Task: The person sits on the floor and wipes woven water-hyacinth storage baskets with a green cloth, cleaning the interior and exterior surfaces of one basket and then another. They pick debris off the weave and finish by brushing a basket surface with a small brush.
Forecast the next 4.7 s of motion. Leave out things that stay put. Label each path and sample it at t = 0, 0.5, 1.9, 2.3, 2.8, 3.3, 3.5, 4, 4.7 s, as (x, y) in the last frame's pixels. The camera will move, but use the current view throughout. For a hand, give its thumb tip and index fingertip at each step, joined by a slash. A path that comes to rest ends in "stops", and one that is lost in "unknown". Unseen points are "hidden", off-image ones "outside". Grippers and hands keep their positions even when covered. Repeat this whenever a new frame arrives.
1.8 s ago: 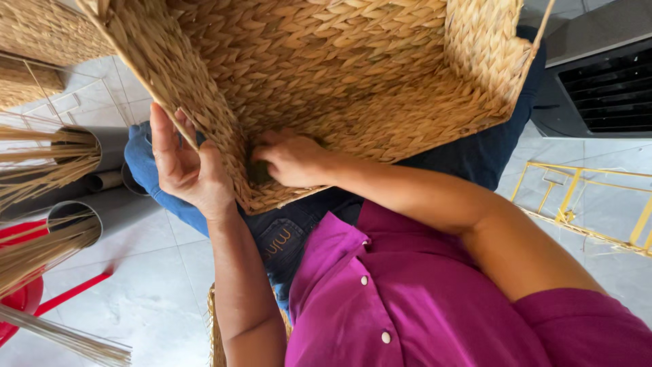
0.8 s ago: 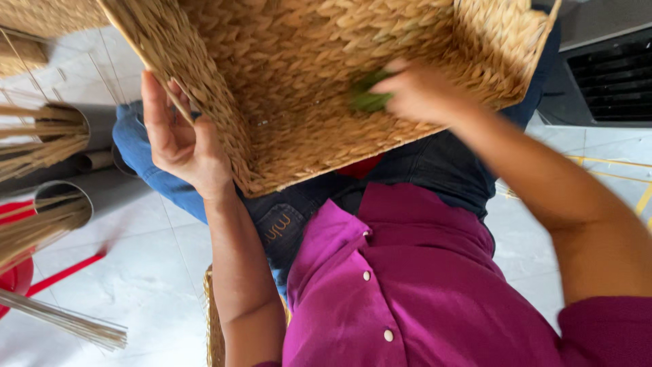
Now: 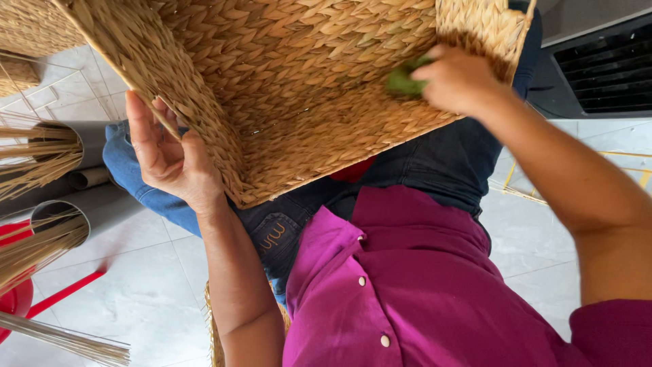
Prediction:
large woven water-hyacinth basket: (306, 56) (308, 41) (312, 43) (307, 41) (310, 35) (311, 43) (315, 49) (314, 44) (316, 28)
green cloth: (407, 80) (266, 147) outside outside (243, 68) (395, 24) (351, 50) (314, 100) (219, 53)
left hand: (191, 134)/(135, 105) (186, 123)/(128, 82) (192, 127)/(134, 83) (193, 124)/(137, 80) (194, 121)/(139, 77) (201, 122)/(150, 79) (199, 121)/(149, 83) (198, 124)/(147, 83) (203, 120)/(150, 74)
right hand: (429, 89)/(409, 79) (296, 150)/(264, 143) (271, 21)/(254, 10) outside (246, 94)/(237, 93) (416, 51)/(398, 48) (359, 81)/(343, 84) (342, 99)/(320, 106) (238, 84)/(221, 63)

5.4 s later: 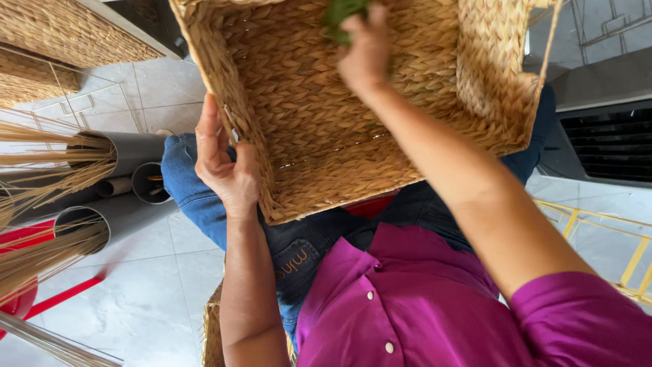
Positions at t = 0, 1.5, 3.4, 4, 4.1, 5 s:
large woven water-hyacinth basket: (357, 82) (356, 77) (350, 41) (357, 99) (358, 102) (384, 81)
green cloth: (344, 18) (405, 93) (379, 142) (353, 154) (401, 135) (400, 120)
left hand: (243, 139)/(207, 97) (240, 135)/(202, 93) (213, 126)/(52, 80) (284, 196)/(240, 180) (285, 195)/(238, 180) (297, 179)/(258, 155)
right hand: (346, 35)/(346, 16) (429, 117)/(419, 111) (383, 155)/(391, 124) (379, 160)/(360, 145) (410, 145)/(397, 127) (411, 136)/(404, 113)

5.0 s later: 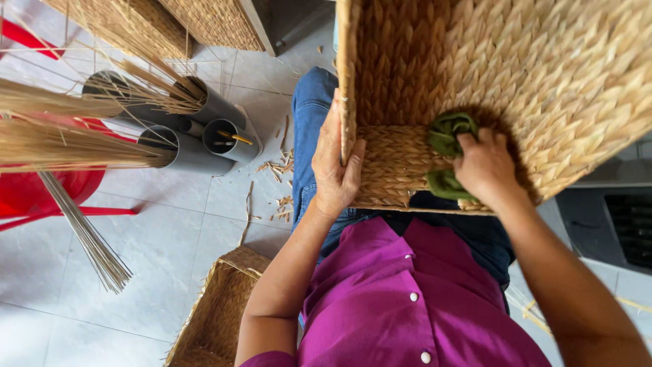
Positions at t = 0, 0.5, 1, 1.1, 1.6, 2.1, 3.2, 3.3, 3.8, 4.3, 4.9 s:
large woven water-hyacinth basket: (458, 71) (472, 58) (484, 62) (483, 61) (486, 58) (489, 55) (448, 30) (436, 19) (441, 4) (420, 62) (437, 99)
green cloth: (450, 143) (393, 150) (447, 170) (443, 168) (436, 141) (458, 133) (432, 138) (430, 139) (426, 140) (411, 148) (333, 151)
left hand: (357, 142)/(340, 104) (359, 139)/(344, 100) (362, 140)/(348, 98) (361, 140)/(346, 97) (364, 137)/(350, 96) (364, 140)/(343, 98) (388, 190)/(392, 184) (388, 189)/(394, 178) (366, 197)/(368, 171) (269, 171)/(269, 144) (312, 104)/(303, 76)
right hand: (457, 158)/(456, 137) (407, 161)/(407, 143) (386, 171)/(387, 158) (377, 175)/(379, 159) (427, 160)/(436, 150) (456, 154)/(468, 143) (433, 156)/(445, 147) (430, 156)/(441, 148) (435, 148)/(433, 148) (421, 147)/(410, 143) (333, 178)/(332, 160)

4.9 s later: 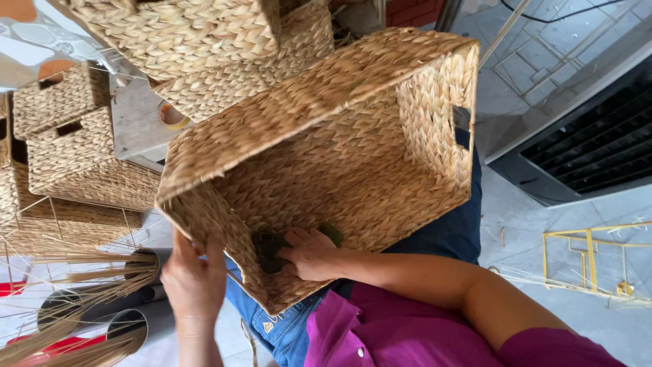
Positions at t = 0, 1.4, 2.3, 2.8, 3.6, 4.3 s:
green cloth: (275, 248) (393, 162) (388, 161) (289, 241) (282, 236) (306, 225)
left hand: (216, 236)/(199, 220) (234, 261)/(197, 227) (233, 259)/(196, 225) stops
right hand: (287, 271)/(279, 255) (396, 182)/(398, 173) (401, 178)/(398, 168) (322, 252)/(304, 243) (315, 244)/(298, 238) (321, 243)/(310, 235)

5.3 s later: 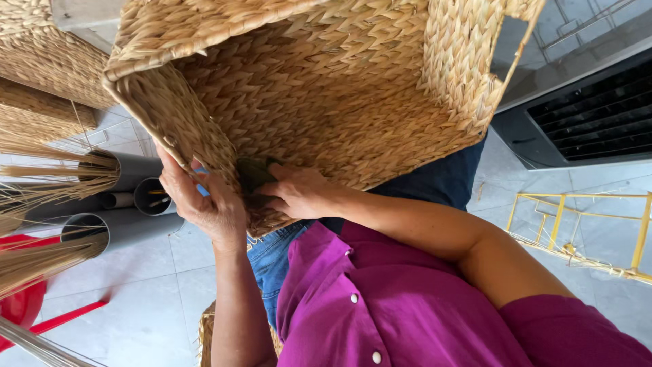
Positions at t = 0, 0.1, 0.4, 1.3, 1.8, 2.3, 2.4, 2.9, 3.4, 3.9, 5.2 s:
large woven water-hyacinth basket: (316, 87) (315, 87) (318, 88) (313, 91) (309, 93) (307, 104) (309, 100) (306, 104) (306, 97) (318, 82) (261, 58)
green cloth: (257, 176) (265, 175) (413, 92) (409, 93) (257, 182) (398, 112) (354, 131) (339, 127) (277, 163) (407, 97) (335, 132)
left hand: (200, 180)/(161, 145) (201, 183)/(160, 148) (204, 180)/(163, 143) (200, 177)/(161, 148) (194, 177)/(154, 146) (195, 171)/(160, 152) (194, 171)/(158, 150) (198, 187)/(160, 160) (207, 192)/(168, 152) (210, 179)/(198, 144) (174, 119)/(19, 116)
right hand: (281, 202)/(268, 191) (295, 198)/(281, 186) (418, 123)/(410, 115) (416, 117)/(407, 105) (282, 210)/(261, 201) (400, 139)/(394, 133) (359, 163)/(349, 155) (370, 146)/(360, 141) (298, 188)/(287, 181) (413, 121)/(408, 112) (346, 149)/(343, 133)

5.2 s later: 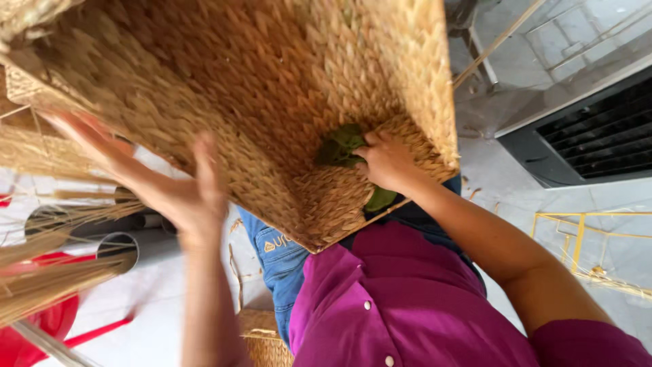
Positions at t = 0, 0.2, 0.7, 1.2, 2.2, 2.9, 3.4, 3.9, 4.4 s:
large woven water-hyacinth basket: (280, 87) (283, 97) (295, 112) (295, 104) (319, 81) (351, 56) (343, 65) (327, 93) (285, 128)
green cloth: (348, 151) (306, 173) (378, 138) (307, 178) (388, 134) (370, 144) (452, 166) (530, 170) hidden
left hand: (203, 131)/(87, 127) (249, 177)/(187, 168) (254, 185)/(194, 176) (252, 181)/(193, 172) (259, 164)/(207, 141) (290, 181)/(259, 157) (400, 198)/(400, 165) (368, 219)/(384, 203) (289, 259)/(302, 261)
right hand: (359, 166)/(356, 152) (330, 193)/(320, 185) (398, 145)/(393, 140) (337, 200)/(318, 189) (408, 131)/(397, 117) (396, 147)/(382, 139) (483, 156)/(482, 152) (536, 144)/(527, 120) (374, 166)/(354, 157)

